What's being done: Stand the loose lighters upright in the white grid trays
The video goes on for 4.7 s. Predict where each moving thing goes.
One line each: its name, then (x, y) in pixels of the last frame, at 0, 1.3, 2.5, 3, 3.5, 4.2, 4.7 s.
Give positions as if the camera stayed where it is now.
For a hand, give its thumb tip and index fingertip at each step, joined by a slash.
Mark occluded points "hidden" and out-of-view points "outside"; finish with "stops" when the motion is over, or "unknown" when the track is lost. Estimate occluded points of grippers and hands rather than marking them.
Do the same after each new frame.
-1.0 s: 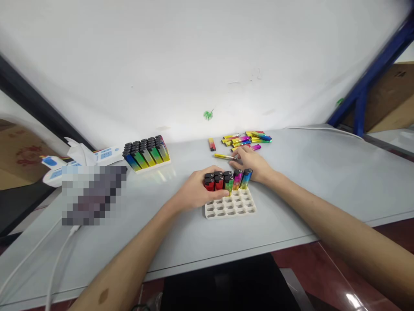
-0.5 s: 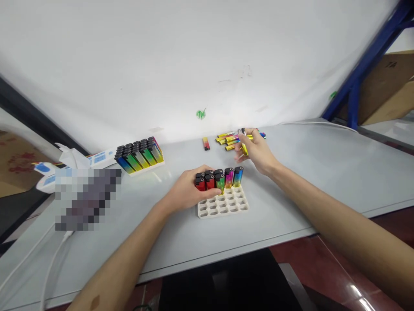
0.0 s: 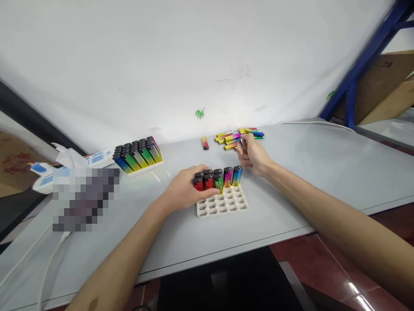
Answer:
white grid tray: (222, 202) (222, 202) (219, 194) stops
silver and yellow lighter: (243, 147) (237, 148) (223, 174) stops
magenta and yellow lighter: (231, 146) (231, 146) (231, 146) (247, 149) (245, 152) (236, 147) (241, 148)
left hand: (220, 191)/(213, 179) (219, 191)/(212, 180) (216, 183)/(205, 173) (215, 185)/(204, 175) (214, 187)/(199, 182) stops
right hand: (240, 135)/(247, 150) (232, 140)/(235, 144) (231, 141)/(228, 143) (248, 150)/(248, 142) (246, 156)/(245, 150) (234, 140)/(240, 153) (238, 130)/(236, 151)

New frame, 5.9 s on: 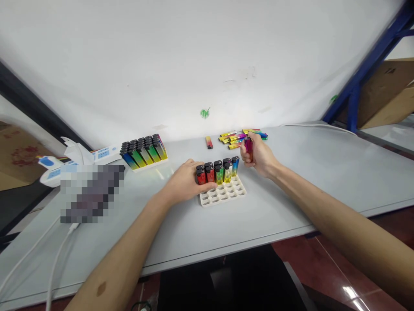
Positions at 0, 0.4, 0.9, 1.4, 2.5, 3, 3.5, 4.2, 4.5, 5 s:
magenta and yellow lighter: (248, 147) (245, 148) (236, 170) stops
red and yellow lighter: hidden hidden hidden hidden (253, 148) (249, 146) (249, 148) (248, 147) (250, 148) (221, 178)
left hand: (218, 185)/(206, 180) (218, 185)/(207, 179) (217, 186)/(208, 178) (217, 185)/(207, 179) (217, 185)/(207, 177) (217, 185)/(208, 177) (217, 184)/(208, 175) (219, 188)/(208, 178) (211, 198)/(206, 180) (216, 206)/(215, 184)
right hand: (246, 130)/(247, 149) (244, 136)/(251, 146) (237, 161)/(240, 160) (238, 148)/(241, 154) (243, 136)/(249, 138) (239, 137)/(250, 143) (245, 138)/(252, 150) (245, 132)/(248, 151) (242, 133)/(252, 148) (205, 191)/(209, 180)

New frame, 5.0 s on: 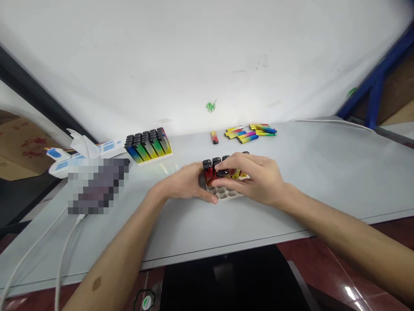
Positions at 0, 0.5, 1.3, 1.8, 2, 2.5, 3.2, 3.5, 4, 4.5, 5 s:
white grid tray: (228, 192) (219, 195) (230, 188) (230, 188) (231, 188) (231, 188) (231, 188) (231, 188) stops
red and yellow lighter: (228, 174) (209, 179) stops
blue and yellow lighter: (269, 130) (269, 130) (268, 134) (250, 144) (248, 138) (253, 144) (253, 144) (252, 141) (254, 137) (223, 173) (220, 176)
left hand: (221, 202)/(220, 180) (222, 192)/(216, 183) (224, 186)/(213, 177) (222, 187)/(212, 176) (224, 186)/(213, 176) (223, 187)/(213, 177) (223, 187)/(212, 176) (224, 186)/(214, 175) (223, 189)/(217, 175) stops
right hand: (211, 187)/(215, 176) (205, 184)/(211, 176) (268, 138)/(273, 132) (247, 130)/(252, 134) (239, 138)/(245, 142) (248, 136)/(259, 149) (248, 134)/(260, 148) (249, 127)/(244, 147) (259, 127)/(259, 133) (228, 170)/(223, 163) (222, 176)/(220, 169)

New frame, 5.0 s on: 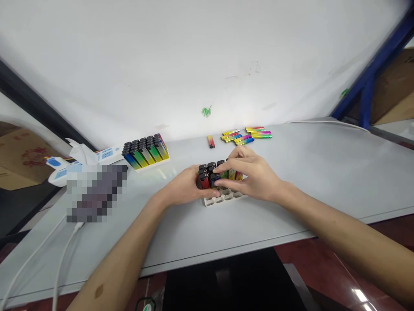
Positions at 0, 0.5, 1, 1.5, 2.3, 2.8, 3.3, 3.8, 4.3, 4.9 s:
blue and yellow lighter: (245, 142) (245, 142) (245, 142) (249, 145) (255, 147) (252, 144) (252, 146) (251, 147) (254, 145) (226, 179)
right hand: (217, 181)/(215, 174) (222, 174)/(224, 168) (246, 138)/(238, 136) (252, 149)/(253, 141) (251, 132)/(245, 143) (247, 130)/(249, 148) (248, 132)/(254, 150) (248, 137)/(253, 152) (250, 131)/(256, 144) (224, 181)/(225, 172)

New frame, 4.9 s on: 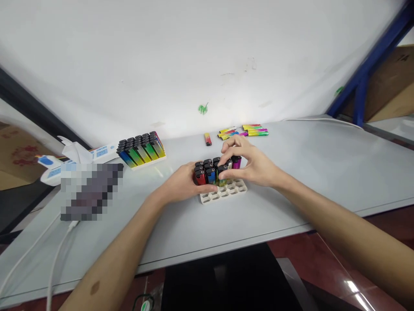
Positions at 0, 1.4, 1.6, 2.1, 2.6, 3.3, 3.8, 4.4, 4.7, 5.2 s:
green and yellow lighter: (259, 134) (259, 134) (259, 134) (256, 141) (254, 147) (251, 147) (252, 143) (246, 151) (247, 150) (248, 147)
magenta and yellow lighter: hidden hidden hidden (241, 145) (230, 149) stops
right hand: (219, 178)/(221, 169) (228, 134)/(231, 128) (229, 137)/(231, 130) (252, 135)/(254, 132) (258, 150)/(264, 149) (246, 138)/(242, 142) (247, 132)/(247, 141) (242, 141)/(250, 158) (242, 137)/(250, 157) (245, 131)/(245, 153)

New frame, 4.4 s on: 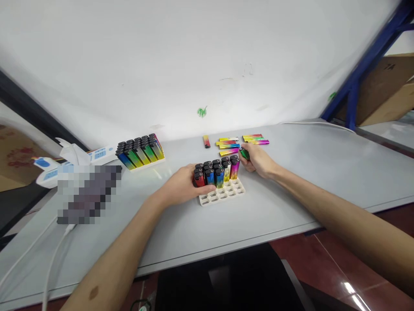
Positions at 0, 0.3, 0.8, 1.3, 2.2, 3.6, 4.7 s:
green and yellow lighter: (245, 154) (246, 153) (246, 150) (249, 151) (230, 175) stops
magenta and yellow lighter: (229, 152) (229, 152) (229, 152) (229, 152) (229, 152) (237, 152) (253, 148)
right hand: (240, 144)/(248, 160) (241, 140)/(248, 159) (243, 134)/(243, 155) (249, 137)/(246, 136) (227, 174)/(227, 165) (242, 155)/(246, 154) (248, 133)/(255, 153)

